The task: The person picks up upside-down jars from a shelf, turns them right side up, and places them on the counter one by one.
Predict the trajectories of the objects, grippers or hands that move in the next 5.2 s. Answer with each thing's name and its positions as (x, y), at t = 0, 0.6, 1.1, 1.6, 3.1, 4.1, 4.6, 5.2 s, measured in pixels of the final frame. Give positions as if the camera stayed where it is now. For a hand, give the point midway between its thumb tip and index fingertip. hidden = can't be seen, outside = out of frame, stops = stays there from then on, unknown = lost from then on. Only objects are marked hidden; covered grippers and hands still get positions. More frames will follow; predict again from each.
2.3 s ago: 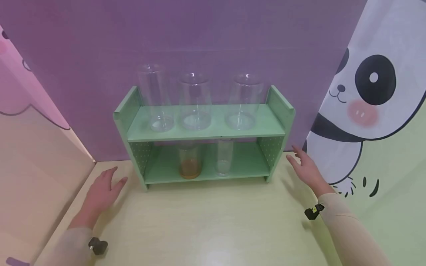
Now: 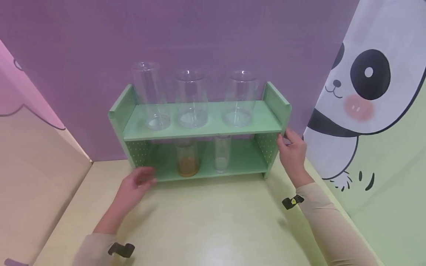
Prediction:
clear jar with wooden lid: (187, 158) (187, 158) (186, 158) (187, 160) (198, 185) (213, 192) (214, 191) (216, 186)
left hand: (151, 174) (172, 164) (178, 159) (180, 160) (191, 188) (204, 194) (206, 195) (202, 194)
right hand: (272, 130) (272, 130) (272, 129) (273, 129) (274, 134) (208, 180) (208, 180) (215, 175)

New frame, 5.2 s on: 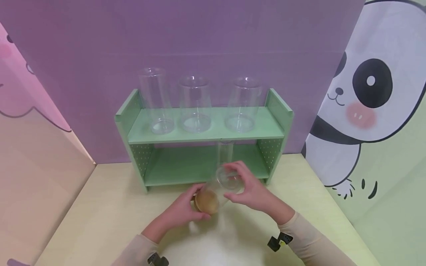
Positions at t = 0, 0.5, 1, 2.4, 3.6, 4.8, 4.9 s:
clear jar with wooden lid: (218, 190) (213, 189) (211, 189) (210, 193) (207, 195) (201, 195) (199, 195)
left hand: (204, 198) (195, 192) (191, 188) (202, 176) (202, 180) (196, 181) (194, 181)
right hand: (218, 179) (225, 179) (225, 184) (205, 203) (230, 180) (275, 131) (275, 131)

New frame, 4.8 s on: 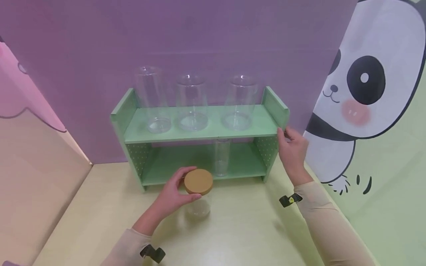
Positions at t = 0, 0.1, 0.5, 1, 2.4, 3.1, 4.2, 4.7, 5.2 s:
clear jar with wooden lid: (198, 194) (197, 193) (182, 191) (166, 190) (157, 190) stops
left hand: (194, 180) (191, 179) (176, 178) (159, 176) (149, 178) (138, 169) (122, 131) stops
right hand: (271, 128) (271, 129) (272, 129) (272, 129) (272, 129) (272, 129) (272, 128) (272, 128) (252, 156)

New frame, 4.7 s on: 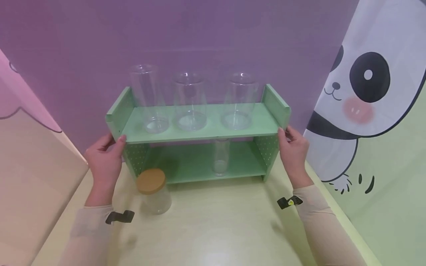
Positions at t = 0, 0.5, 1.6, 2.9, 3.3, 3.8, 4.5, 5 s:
slim clear jar with translucent lid: (221, 157) (221, 157) (222, 157) (223, 162) (221, 166) (218, 174) (215, 184) (212, 189)
left hand: (119, 132) (118, 132) (119, 133) (118, 132) (118, 132) (118, 132) (157, 153) (203, 169)
right hand: (273, 127) (253, 156) (218, 159) (217, 164) (216, 170) (214, 179) (210, 188) (208, 192)

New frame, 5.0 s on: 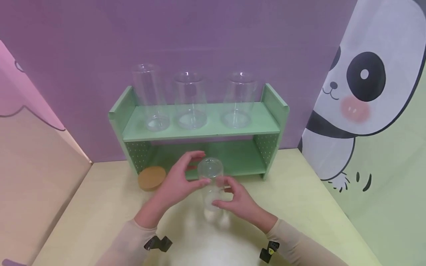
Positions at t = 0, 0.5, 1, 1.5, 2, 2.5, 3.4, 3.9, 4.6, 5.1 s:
slim clear jar with translucent lid: (212, 185) (211, 183) (210, 177) (209, 176) (212, 173) (217, 178) (212, 187) (213, 187) (214, 189) (213, 192)
left hand: (203, 166) (203, 169) (185, 168) (176, 172) (181, 183) (197, 194) (204, 201) (199, 192) (119, 142) (119, 128)
right hand: (208, 189) (208, 188) (217, 182) (224, 176) (231, 165) (227, 158) (207, 171) (210, 169) (210, 171) (209, 173)

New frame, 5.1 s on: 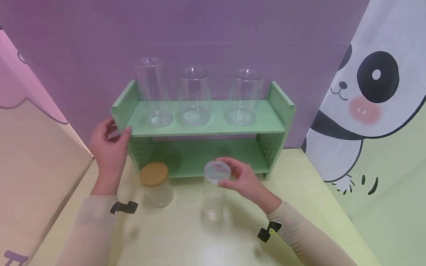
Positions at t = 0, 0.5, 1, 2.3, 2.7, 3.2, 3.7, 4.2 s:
slim clear jar with translucent lid: (215, 191) (209, 186) (191, 180) (181, 179) stops
right hand: (211, 172) (204, 169) (186, 164) (174, 166) (174, 165) (177, 164) (216, 142) (243, 110)

